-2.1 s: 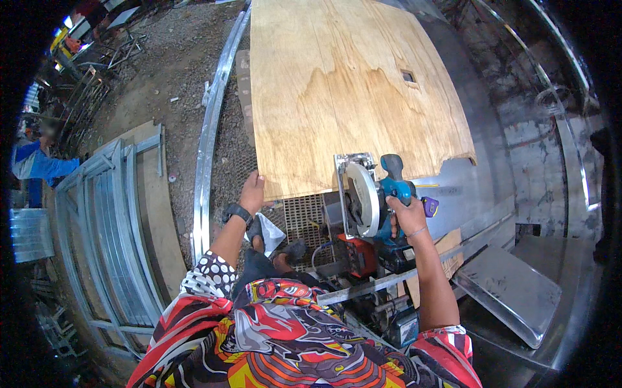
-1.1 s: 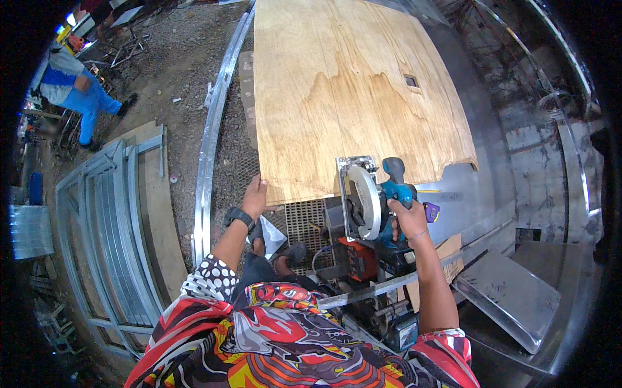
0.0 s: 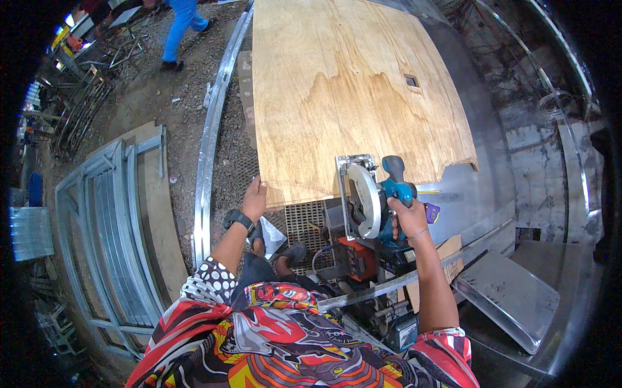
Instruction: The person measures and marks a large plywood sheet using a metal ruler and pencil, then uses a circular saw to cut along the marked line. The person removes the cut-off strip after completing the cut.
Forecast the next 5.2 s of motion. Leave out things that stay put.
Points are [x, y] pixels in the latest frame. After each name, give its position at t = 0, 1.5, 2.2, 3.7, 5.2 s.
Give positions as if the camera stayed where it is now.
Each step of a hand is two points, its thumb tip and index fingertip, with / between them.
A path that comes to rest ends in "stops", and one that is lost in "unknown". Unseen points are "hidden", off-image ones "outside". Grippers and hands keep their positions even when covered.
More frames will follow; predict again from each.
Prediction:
teal cordless circular saw: [380, 206] [380, 210] [380, 213] [380, 214] [382, 219]
left hand: [266, 184]/[264, 174] [265, 195]/[263, 184] [267, 196]/[266, 187] [270, 201]/[268, 192] [273, 211]/[270, 201]
right hand: [391, 200]/[393, 209] [389, 204]/[391, 212] [390, 207]/[392, 214] [390, 208]/[392, 215] [390, 213]/[393, 220]

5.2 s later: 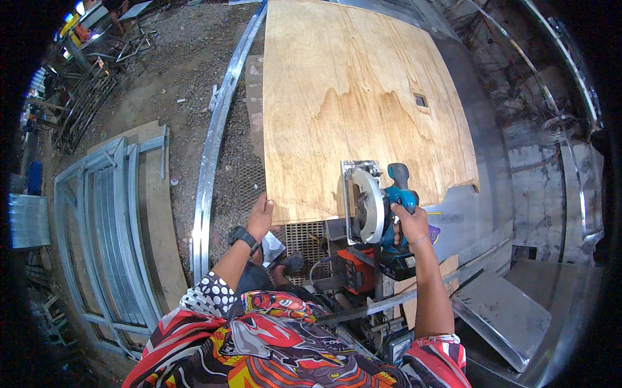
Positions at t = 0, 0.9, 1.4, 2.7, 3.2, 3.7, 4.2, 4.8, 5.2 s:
teal cordless circular saw: [385, 211] [383, 201] stops
left hand: [272, 201]/[269, 192] [272, 170]/[272, 162] [273, 165]/[273, 158] [274, 166]/[275, 160] [273, 169]/[274, 161] [273, 171]/[275, 162] [274, 174]/[275, 167] [274, 177]/[274, 169] [274, 180]/[274, 172]
right hand: [394, 205]/[396, 213] [397, 199]/[400, 210] [397, 192]/[399, 203] stops

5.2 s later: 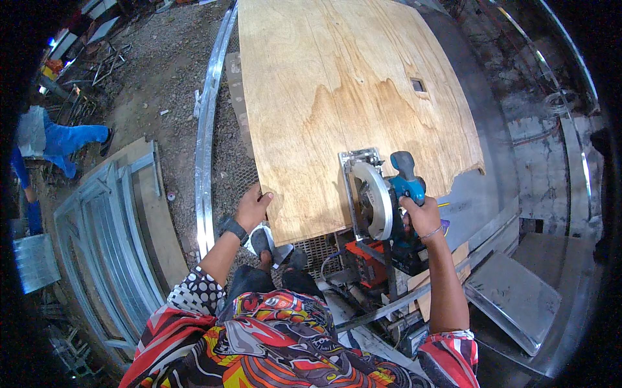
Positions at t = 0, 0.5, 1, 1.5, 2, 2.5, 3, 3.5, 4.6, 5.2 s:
left hand: [270, 194]/[269, 185] [270, 195]/[269, 181] [272, 199]/[272, 189] [274, 203]/[273, 192] [273, 205]/[273, 193] [275, 206]/[276, 200] [273, 208]/[275, 199] [276, 212]/[273, 199] [280, 220]/[277, 207] [283, 221]/[279, 211]

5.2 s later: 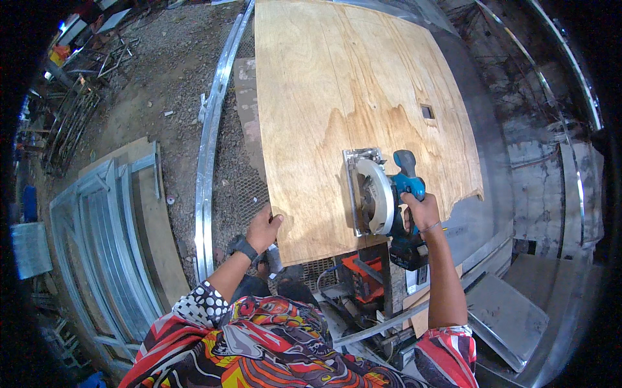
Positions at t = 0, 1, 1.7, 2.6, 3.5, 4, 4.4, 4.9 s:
teal cordless circular saw: [391, 200] [391, 205] [389, 189] [389, 184] stops
left hand: [281, 217]/[278, 206] [269, 185]/[265, 171] [277, 181]/[270, 163] [276, 182]/[266, 158] [276, 188]/[267, 164] [279, 190]/[270, 166] [278, 192]/[271, 166] [279, 195]/[270, 171]
right hand: [404, 194]/[405, 204] [404, 205]/[405, 215] [402, 186]/[403, 197] [402, 179]/[404, 189] [402, 177]/[404, 187] stops

